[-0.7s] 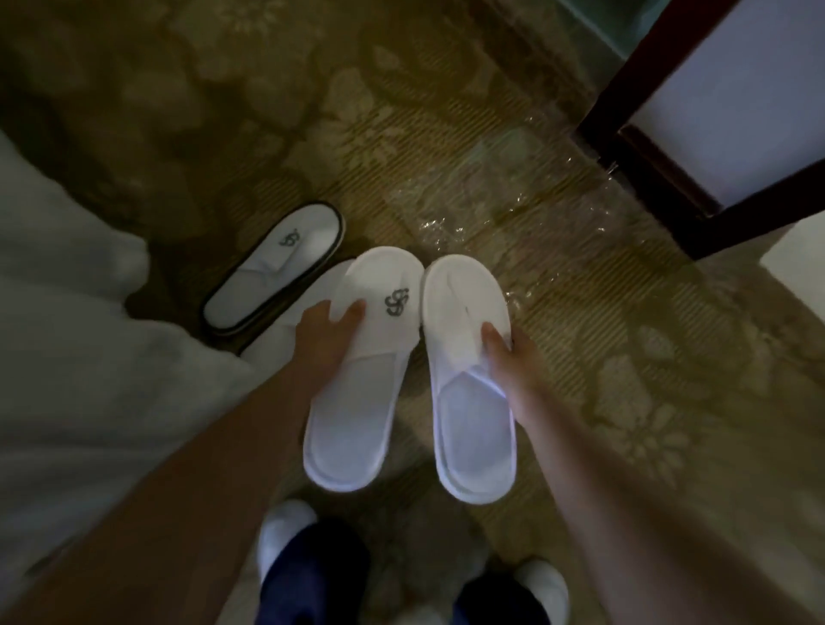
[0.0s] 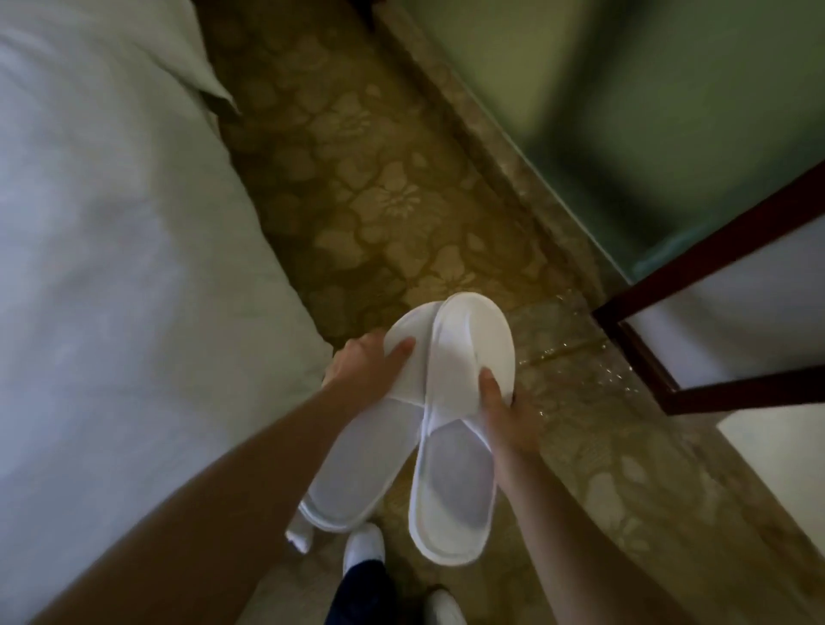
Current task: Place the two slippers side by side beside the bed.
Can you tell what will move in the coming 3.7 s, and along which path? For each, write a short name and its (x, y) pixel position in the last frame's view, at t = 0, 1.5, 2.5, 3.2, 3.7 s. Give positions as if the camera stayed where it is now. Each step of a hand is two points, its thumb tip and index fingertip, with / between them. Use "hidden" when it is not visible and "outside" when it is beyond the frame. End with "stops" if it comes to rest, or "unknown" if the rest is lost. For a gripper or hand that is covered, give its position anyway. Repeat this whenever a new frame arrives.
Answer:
white slipper with flower logo: (374, 419) outside hidden outside outside
plain white slipper: (460, 428) outside outside outside outside
right hand: (482, 372)/(493, 373) outside outside outside outside

